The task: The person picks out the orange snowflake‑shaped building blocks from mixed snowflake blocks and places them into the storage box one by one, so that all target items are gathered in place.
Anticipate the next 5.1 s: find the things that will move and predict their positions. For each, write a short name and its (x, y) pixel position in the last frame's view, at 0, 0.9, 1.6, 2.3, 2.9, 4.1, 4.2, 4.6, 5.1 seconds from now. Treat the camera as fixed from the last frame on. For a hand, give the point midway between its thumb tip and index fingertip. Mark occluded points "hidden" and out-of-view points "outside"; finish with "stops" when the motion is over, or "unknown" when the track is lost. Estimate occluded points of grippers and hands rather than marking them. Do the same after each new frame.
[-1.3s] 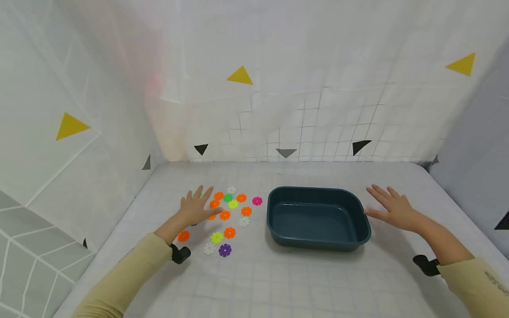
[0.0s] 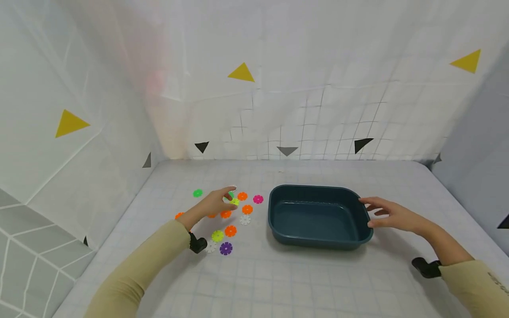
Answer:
orange snowflake block: (247, 209) (247, 209) (247, 209) (248, 210) (247, 209) (263, 180) (267, 178) (286, 176) (308, 179)
left hand: (241, 198) (248, 203) (252, 209) (253, 212) (253, 209) (269, 179) (272, 177) (290, 174) (313, 177)

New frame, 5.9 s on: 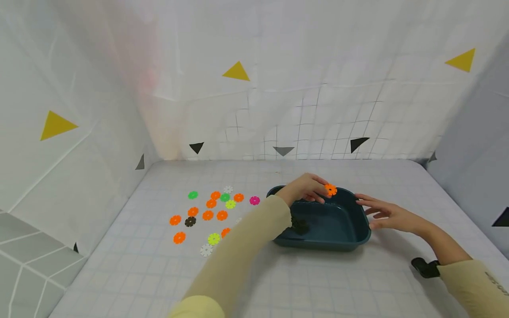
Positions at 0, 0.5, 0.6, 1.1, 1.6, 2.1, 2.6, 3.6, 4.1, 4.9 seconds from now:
orange snowflake block: (330, 190) (337, 198) (337, 200) (340, 204) (337, 208) (333, 212) stops
left hand: (335, 190) (341, 199) (342, 200) (344, 204) (342, 208) (335, 211) (337, 207) (261, 181) (244, 193) (247, 199)

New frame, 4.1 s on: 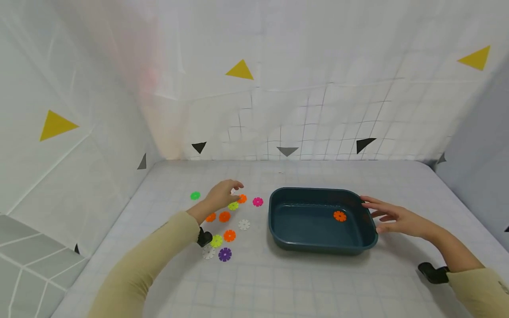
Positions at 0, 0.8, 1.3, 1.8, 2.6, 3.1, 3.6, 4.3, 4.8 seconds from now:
orange snowflake block: (243, 199) (243, 198) (242, 199) (242, 198) (248, 185) (258, 181) (268, 178) (289, 178) (305, 179)
left hand: (248, 194) (250, 200) (249, 201) (250, 200) (255, 186) (266, 181) (275, 179) (296, 178) (312, 180)

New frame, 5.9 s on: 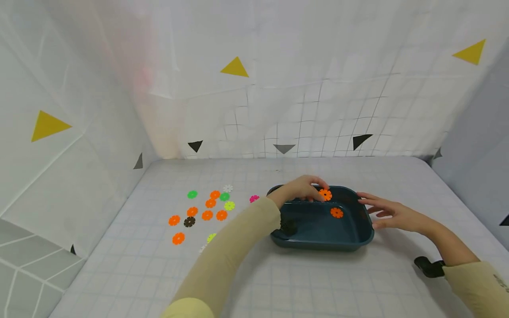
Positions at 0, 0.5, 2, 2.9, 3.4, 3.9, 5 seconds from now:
orange snowflake block: (325, 194) (323, 201) (322, 211) stops
left hand: (333, 194) (331, 202) (329, 211) (303, 179) (260, 189) (238, 208) (228, 217)

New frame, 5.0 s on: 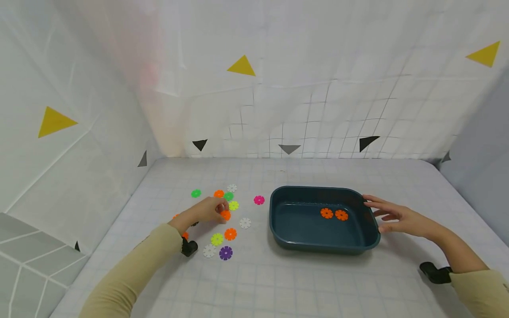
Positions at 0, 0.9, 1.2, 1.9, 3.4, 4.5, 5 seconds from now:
orange snowflake block: (225, 216) (228, 213) (231, 208) (240, 194) (277, 187) (312, 187) (320, 192)
left hand: (232, 217) (235, 214) (238, 209) (248, 196) (284, 188) (319, 188) (328, 192)

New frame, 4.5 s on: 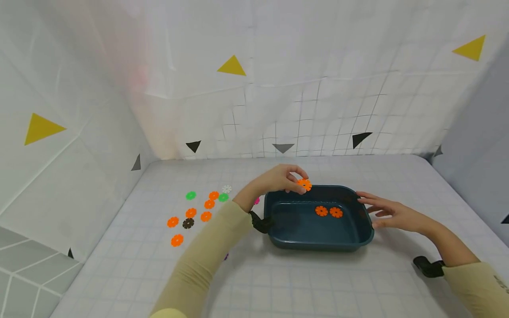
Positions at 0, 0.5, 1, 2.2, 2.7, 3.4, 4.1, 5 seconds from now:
orange snowflake block: (305, 185) (313, 190) (318, 193) (313, 206) (307, 210) stops
left hand: (312, 185) (321, 190) (326, 194) (321, 207) (315, 209) (315, 211) (311, 205) (262, 184)

